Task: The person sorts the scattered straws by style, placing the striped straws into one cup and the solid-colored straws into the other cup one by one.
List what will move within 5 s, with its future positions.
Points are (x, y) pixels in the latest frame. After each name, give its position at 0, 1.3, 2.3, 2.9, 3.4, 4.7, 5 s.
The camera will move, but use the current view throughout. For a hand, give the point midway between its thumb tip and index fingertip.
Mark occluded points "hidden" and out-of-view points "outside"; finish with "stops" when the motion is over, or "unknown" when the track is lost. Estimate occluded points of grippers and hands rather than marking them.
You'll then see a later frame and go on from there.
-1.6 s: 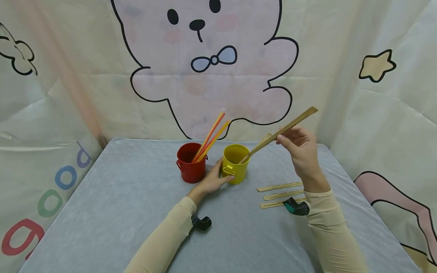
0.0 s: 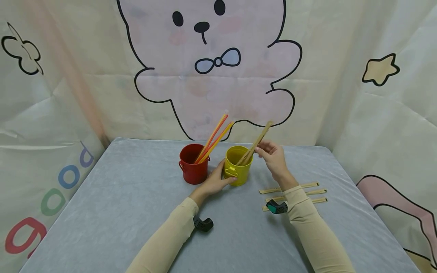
brown paper-wrapped straw: (289, 188) (289, 188) (289, 188) (290, 189) (289, 188) (292, 162) (295, 157)
right hand: (259, 146) (269, 157) (291, 187) (292, 190) (291, 190) (295, 162) (298, 159)

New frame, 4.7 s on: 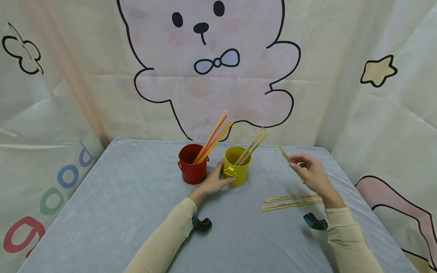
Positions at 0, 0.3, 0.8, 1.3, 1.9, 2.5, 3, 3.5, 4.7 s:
brown paper-wrapped straw: (290, 162) (293, 157) (298, 147) (292, 140) (283, 133) (266, 140) (258, 144) (255, 146) (251, 148)
right hand: (294, 163) (296, 159) (299, 152) (296, 142) (288, 134) (272, 138) (261, 146) (258, 149) (256, 152)

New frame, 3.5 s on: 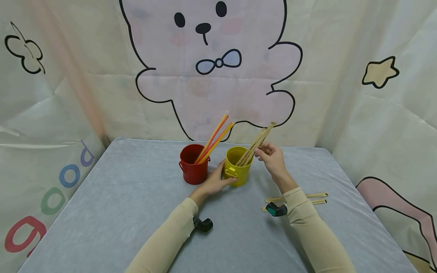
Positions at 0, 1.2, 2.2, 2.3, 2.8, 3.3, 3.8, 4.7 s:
brown paper-wrapped straw: (296, 198) (296, 198) (296, 198) (296, 198) (296, 198) (296, 198) (296, 197) (297, 179)
right hand: (259, 149) (258, 152) (276, 171) (279, 174) (289, 188) (295, 198) (295, 198) (297, 179)

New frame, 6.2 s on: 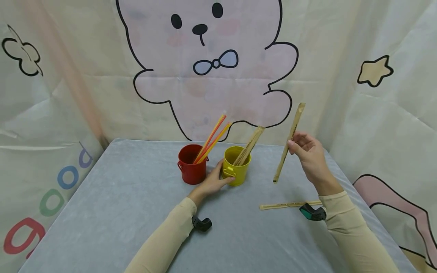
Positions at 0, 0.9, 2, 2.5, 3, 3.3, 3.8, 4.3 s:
brown paper-wrapped straw: (289, 143) (278, 128) (259, 142) (255, 147) stops
right hand: (293, 140) (285, 121) (262, 142) (257, 149) (253, 152) (254, 152) (261, 158) (274, 180)

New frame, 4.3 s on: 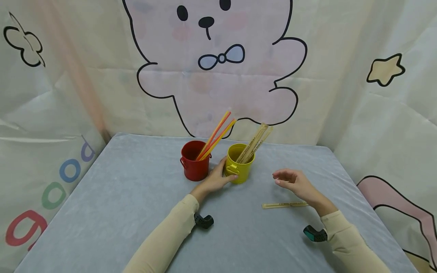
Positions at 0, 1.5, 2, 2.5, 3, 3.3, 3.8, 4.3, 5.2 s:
brown paper-wrapped straw: (296, 205) (295, 201) (292, 189) (288, 181) (282, 169) (281, 161) (283, 148) (282, 135) (273, 131)
right hand: (278, 179) (291, 202) (290, 187) (287, 177) (283, 167) (283, 159) (286, 144) (288, 129) (280, 129)

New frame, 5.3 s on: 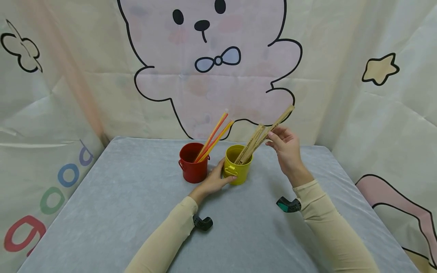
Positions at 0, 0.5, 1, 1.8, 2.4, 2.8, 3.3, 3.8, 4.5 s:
brown paper-wrapped straw: (268, 134) (260, 144) (257, 146) (254, 150) stops
right hand: (274, 132) (266, 143) (261, 147) (256, 153) (255, 153) (257, 152) (262, 150) (267, 150) (270, 151)

